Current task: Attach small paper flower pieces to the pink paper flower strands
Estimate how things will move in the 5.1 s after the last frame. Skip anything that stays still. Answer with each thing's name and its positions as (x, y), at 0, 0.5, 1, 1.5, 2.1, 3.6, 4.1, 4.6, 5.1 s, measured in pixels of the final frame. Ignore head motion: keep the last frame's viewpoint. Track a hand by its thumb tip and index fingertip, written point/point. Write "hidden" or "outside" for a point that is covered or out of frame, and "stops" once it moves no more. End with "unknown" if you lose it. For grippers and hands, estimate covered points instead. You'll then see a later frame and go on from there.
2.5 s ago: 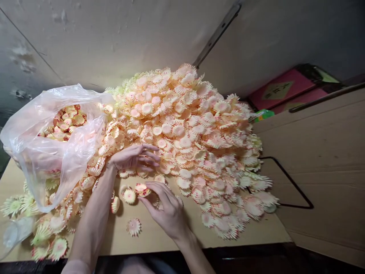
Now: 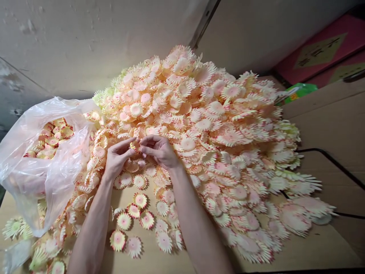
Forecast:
left hand: (135, 150)/(134, 140) (132, 144)/(134, 140) (140, 154)/(133, 136) (140, 149)/(135, 138) (142, 153)/(138, 139) (144, 156)/(139, 140) (141, 155)/(137, 138) (139, 149)/(137, 134) (136, 146)/(135, 142)
right hand: (140, 150)/(141, 145) (143, 145)/(142, 141) (139, 150)/(141, 139) (144, 138)/(142, 137) (142, 149)/(148, 145) (143, 147)/(149, 145) (144, 144)/(154, 143) (144, 143)/(157, 143) (142, 145)/(156, 146)

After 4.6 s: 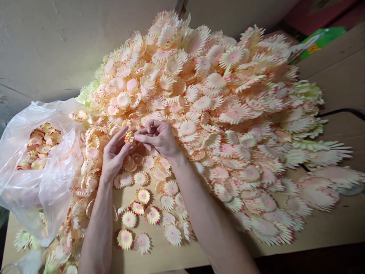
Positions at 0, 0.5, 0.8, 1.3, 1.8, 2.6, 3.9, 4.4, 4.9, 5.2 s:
small stack of red-tipped yellow paper flower pieces: (129, 138) (129, 139) (128, 140) (128, 139) (130, 140) (130, 141) (127, 141) (132, 139) (133, 145) (131, 144)
left hand: (132, 145)/(129, 129) (129, 143)/(128, 138) (126, 140)/(125, 135) (126, 142)/(122, 134) (129, 144)/(124, 136) (133, 145)/(126, 138) (125, 141)/(119, 142) (130, 145)/(124, 137) (141, 154)/(135, 138) (138, 151)/(131, 138)
right hand: (136, 138)/(151, 135) (133, 141)/(151, 139) (133, 142)/(147, 140) (134, 143)/(143, 139) (134, 144)/(144, 140) (133, 144)/(149, 138) (136, 141)/(136, 137) (132, 145)/(139, 136) (135, 146)/(140, 137) (135, 142)/(139, 138)

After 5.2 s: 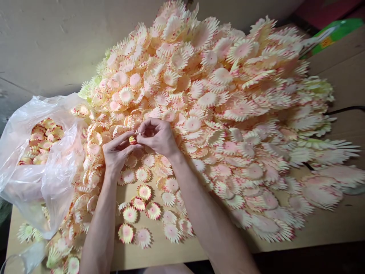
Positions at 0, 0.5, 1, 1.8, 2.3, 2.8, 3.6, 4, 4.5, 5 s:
small stack of red-tipped yellow paper flower pieces: (132, 140) (129, 139) (129, 139) (131, 138) (127, 137) (123, 135) (133, 139) (135, 140) (134, 140) (130, 135)
left hand: (140, 148)/(133, 134) (137, 143)/(131, 133) (136, 143)/(132, 133) (140, 148)/(134, 132) (131, 140)/(130, 135) (118, 136)/(117, 124) (138, 148)/(130, 130) (139, 148)/(133, 132) (138, 149)/(132, 132) (131, 141)/(127, 131)
right hand: (137, 138)/(141, 134) (137, 136)/(143, 132) (137, 137)/(143, 130) (134, 139)/(138, 143) (135, 141)/(140, 144) (149, 132)/(150, 140) (141, 137)/(145, 133) (140, 140)/(149, 135) (140, 140)/(149, 135) (140, 137)/(146, 133)

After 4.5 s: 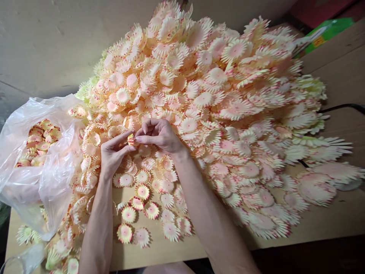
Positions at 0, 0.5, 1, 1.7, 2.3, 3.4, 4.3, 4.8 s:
small stack of red-tipped yellow paper flower pieces: (131, 140) (127, 136) (129, 138) (132, 140) (127, 138) (130, 140) (124, 139) (120, 136)
left hand: (136, 149)/(130, 132) (128, 141)/(125, 131) (134, 146)/(129, 133) (138, 148)/(132, 134) (127, 140)/(124, 133) (134, 148)/(128, 134) (121, 141)/(119, 134) (124, 145)/(115, 129)
right hand: (137, 140)/(146, 135) (138, 138)/(143, 133) (134, 142)/(135, 137) (134, 141)/(138, 146) (134, 145)/(137, 146) (132, 141)/(137, 145) (133, 147)/(142, 145) (141, 122)/(150, 141)

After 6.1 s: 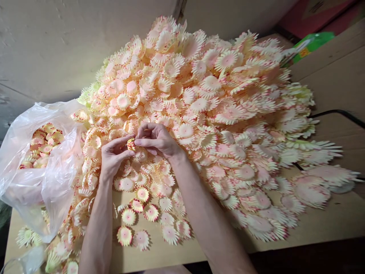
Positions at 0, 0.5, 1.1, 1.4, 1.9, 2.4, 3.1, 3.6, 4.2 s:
small stack of red-tipped yellow paper flower pieces: (132, 145) (132, 145) (132, 144) (132, 144) (132, 144) (123, 140) (130, 143) stops
left hand: (136, 154)/(129, 137) (135, 154)/(129, 138) (136, 155)/(128, 136) (135, 155)/(129, 138) (137, 156)/(129, 134) (127, 146)/(118, 139) (137, 154)/(128, 137) stops

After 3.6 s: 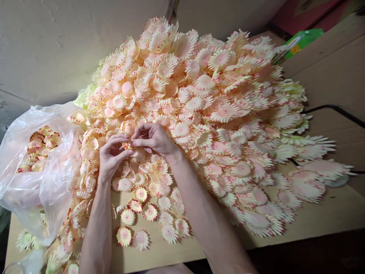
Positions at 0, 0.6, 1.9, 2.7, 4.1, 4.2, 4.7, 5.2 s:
left hand: (133, 153)/(126, 142) (134, 153)/(127, 140) (129, 150)/(121, 137) (134, 153)/(128, 139) (137, 156)/(130, 141) (139, 157)/(131, 139) (129, 145)/(120, 142) (129, 148)/(120, 140)

